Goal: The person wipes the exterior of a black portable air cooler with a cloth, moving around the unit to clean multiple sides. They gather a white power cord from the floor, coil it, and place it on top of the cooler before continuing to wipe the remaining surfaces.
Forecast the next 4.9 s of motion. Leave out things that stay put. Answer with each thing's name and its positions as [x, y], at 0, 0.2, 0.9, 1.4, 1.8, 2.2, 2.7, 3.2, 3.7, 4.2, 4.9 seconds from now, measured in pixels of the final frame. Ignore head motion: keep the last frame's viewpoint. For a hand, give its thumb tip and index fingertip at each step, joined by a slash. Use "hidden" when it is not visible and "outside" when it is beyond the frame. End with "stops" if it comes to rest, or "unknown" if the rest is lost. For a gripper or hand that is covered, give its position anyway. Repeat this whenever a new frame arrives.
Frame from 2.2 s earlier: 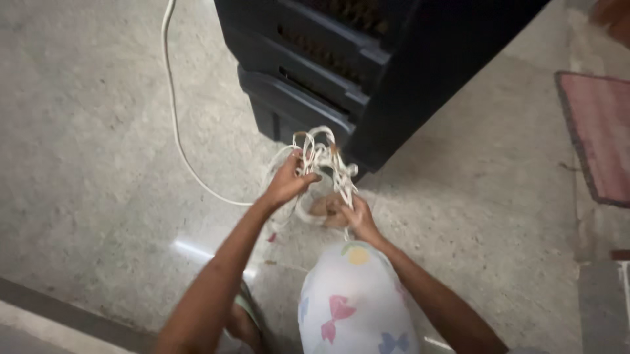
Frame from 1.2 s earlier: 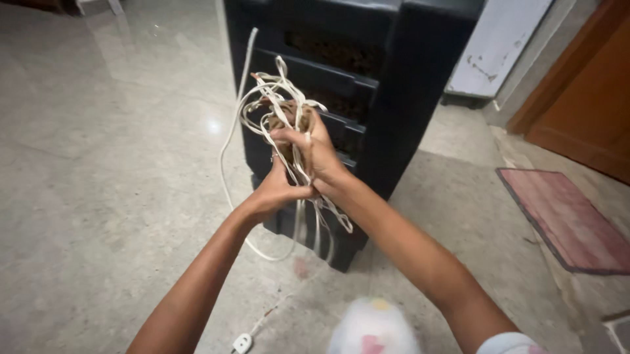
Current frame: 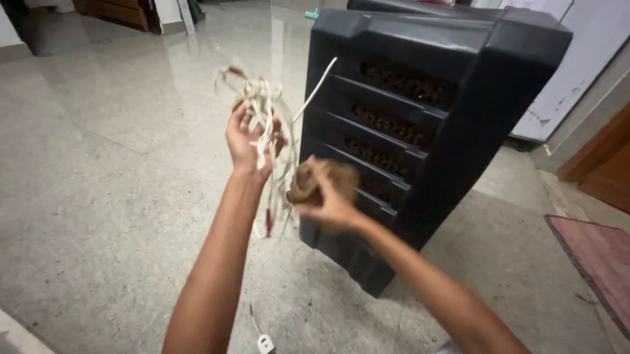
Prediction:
white power cord: [262, 120] [264, 118] [113, 123] [292, 143] [282, 140] [265, 123] [246, 132] [265, 118] [230, 108] [340, 151] [437, 75]
brown cloth: [325, 183] [291, 209] [324, 219] [314, 160] [309, 168] [319, 144] [347, 144] [279, 215] [308, 190] [365, 170] [403, 148]
left hand: [241, 108]/[255, 102] [235, 97]/[252, 89] [93, 90]/[101, 93] [316, 170]/[291, 138] [295, 166]/[277, 129] [278, 142]/[258, 112] [250, 116]/[237, 96] [256, 103]/[270, 91] [219, 97]/[232, 95] [298, 151]/[326, 157] [353, 107]/[394, 115]
right hand: [298, 213]/[317, 156] [283, 226]/[302, 176] [311, 198]/[310, 203] [315, 120]/[310, 127] [340, 129]/[340, 140] [373, 114]/[368, 123] [356, 122]/[345, 125] [272, 253]/[268, 203] [301, 204]/[302, 194] [367, 153]/[358, 146] [440, 130]/[425, 114]

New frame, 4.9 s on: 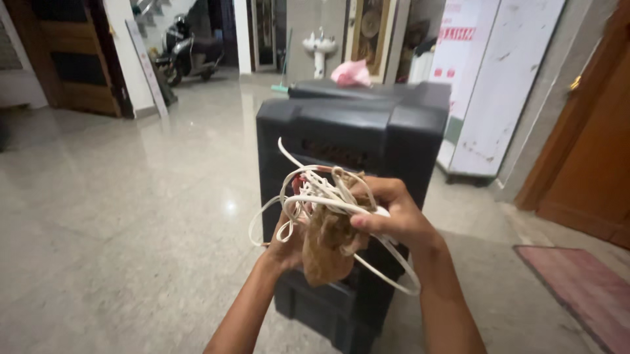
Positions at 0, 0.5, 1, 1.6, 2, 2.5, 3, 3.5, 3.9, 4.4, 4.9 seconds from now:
white power cord: [320, 195] [345, 8] [382, 82] [298, 163] stops
brown cloth: [330, 241] [429, 23] [450, 109] [455, 150] [484, 186] [485, 197] [346, 158] [268, 260] [343, 224] [350, 224] [351, 225]
black air cooler: [349, 206] [349, 206] [349, 206] [349, 206] [349, 206] [357, 200] [343, 219] [314, 211] [305, 205] [313, 203] [314, 215]
left hand: [289, 201]/[331, 200] [307, 19]/[312, 22] [346, 73]/[336, 75] [439, 170]/[421, 95] [457, 178]/[451, 113] [460, 179]/[459, 113] [304, 173]/[282, 112] [188, 160]/[122, 147] [263, 230]/[217, 195] [261, 257]/[243, 212] [262, 261]/[243, 214]
right hand: [357, 222]/[345, 206] outside [433, 63]/[438, 70] [478, 109]/[468, 116] [510, 167]/[505, 164] [503, 167]/[492, 156] [339, 181]/[343, 144] [273, 285]/[259, 252] [327, 246]/[326, 219] [328, 234]/[333, 212] [325, 232]/[333, 218]

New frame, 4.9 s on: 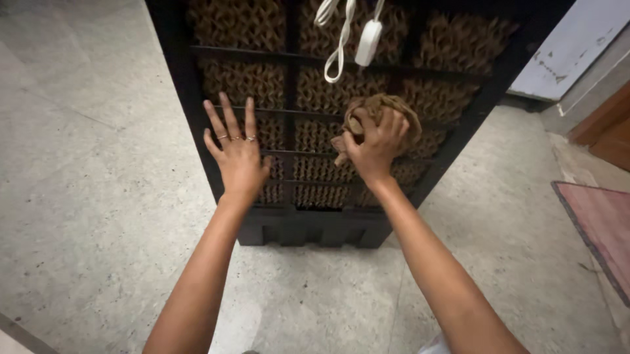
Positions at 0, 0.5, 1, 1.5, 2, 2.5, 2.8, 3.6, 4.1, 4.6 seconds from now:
brown cloth: [379, 123] [380, 125] [379, 125] [380, 126] [513, 96] [465, 123] [419, 126] [394, 79] [398, 104] [396, 70]
black air cooler: [330, 108] [334, 102] [336, 103] [333, 99] [324, 93] [320, 88] [330, 96] [377, 83] [387, 76] [387, 76]
left hand: [271, 157]/[247, 99] [271, 155]/[248, 97] [270, 155]/[248, 98] [276, 158]/[247, 98] [291, 151]/[244, 91] [270, 117]/[227, 76] [206, 70]/[164, 66] [373, 56]/[312, 8] [364, 53]/[310, 8] [358, 55]/[308, 10]
right hand: [346, 129]/[358, 113] [346, 129]/[360, 114] [346, 130]/[361, 113] [353, 129]/[360, 115] [514, 94]/[536, 76] [457, 112]/[462, 112] [411, 146]/[418, 132] [397, 91]/[387, 60] [406, 78]/[393, 46] [399, 78]/[384, 51]

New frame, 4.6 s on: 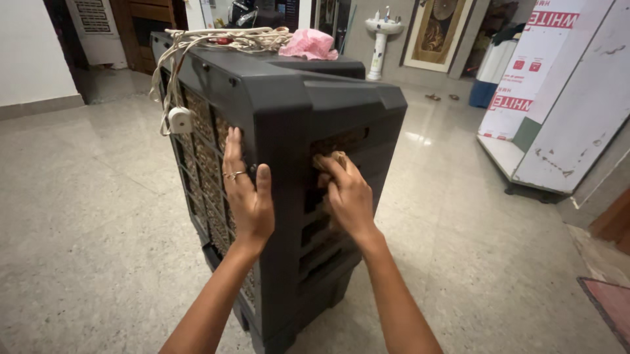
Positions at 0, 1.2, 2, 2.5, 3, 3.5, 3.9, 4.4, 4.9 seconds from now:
brown cloth: [333, 172] [370, 188] [371, 186] [328, 227] [345, 212] [326, 229] [242, 249] [171, 192] [213, 303]
black air cooler: [282, 187] [282, 187] [281, 181] [301, 191] [272, 187] [247, 194] stops
left hand: [264, 166]/[236, 131] [258, 165]/[235, 132] [267, 168]/[235, 135] [226, 156]/[202, 129] [150, 133]/[116, 115] [187, 215]/[157, 203] [145, 234]/[156, 220] [54, 232]/[86, 212] [110, 234]/[130, 223]
right hand: [336, 179]/[322, 157] [372, 186]/[372, 161] [355, 186]/[359, 176] [327, 240]/[330, 227] [340, 223]/[349, 200] [303, 253]/[311, 231] [231, 279]/[229, 249] [153, 205]/[153, 193] [200, 296]/[187, 281]

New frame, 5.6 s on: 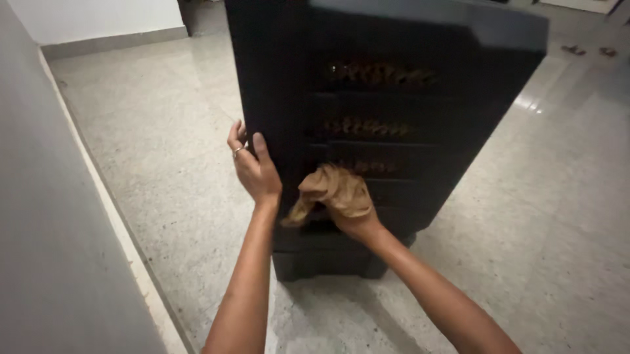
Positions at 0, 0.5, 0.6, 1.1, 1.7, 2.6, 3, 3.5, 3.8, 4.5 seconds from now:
brown cloth: [333, 193] [459, 209] [453, 201] [349, 220] [447, 157] [357, 264] [310, 233] [410, 243] [437, 244] [332, 268]
left hand: [257, 134]/[238, 121] [263, 137]/[252, 127] [263, 138]/[254, 129] [271, 139]/[256, 125] [266, 137]/[248, 126] [266, 136]/[258, 129] [264, 136]/[259, 130] [270, 142]/[269, 139] [268, 145]/[268, 143] [261, 153]/[267, 149]
right hand: [326, 190]/[324, 174] [454, 217]/[447, 202] [434, 212]/[427, 200] [340, 223]/[331, 207] [409, 180]/[427, 156] [370, 282]/[352, 265] [309, 262]/[299, 246] [402, 260]/[406, 252] [414, 262]/[422, 246] [337, 274]/[341, 256]

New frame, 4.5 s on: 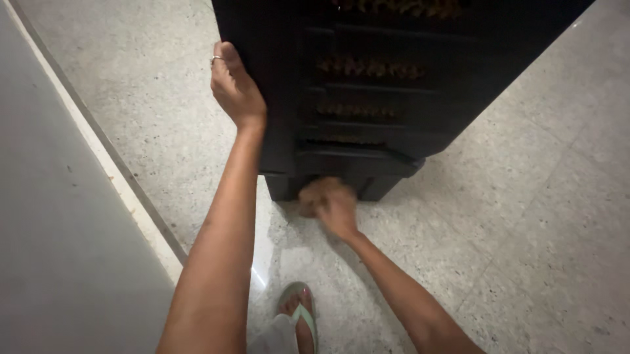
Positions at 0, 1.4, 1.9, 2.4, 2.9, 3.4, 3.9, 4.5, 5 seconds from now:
brown cloth: [320, 195] [344, 200] [302, 203] [272, 189] [378, 197] [392, 195] [374, 202] [269, 183] [275, 193]
left hand: [226, 52]/[240, 50] [233, 135]/[249, 138] [239, 136]/[251, 139] [236, 136]/[251, 146] [238, 137]/[248, 142] [237, 140]/[244, 142] [237, 139]/[242, 142] [239, 137]/[263, 144] [238, 138]/[250, 141]
right hand: [325, 201]/[330, 183] [378, 184]/[348, 173] [343, 183]/[315, 176] [327, 162]/[294, 162] [432, 163]/[404, 154] [422, 178]/[390, 168] [404, 189]/[375, 184] [327, 171]/[284, 166] [328, 183]/[290, 171]

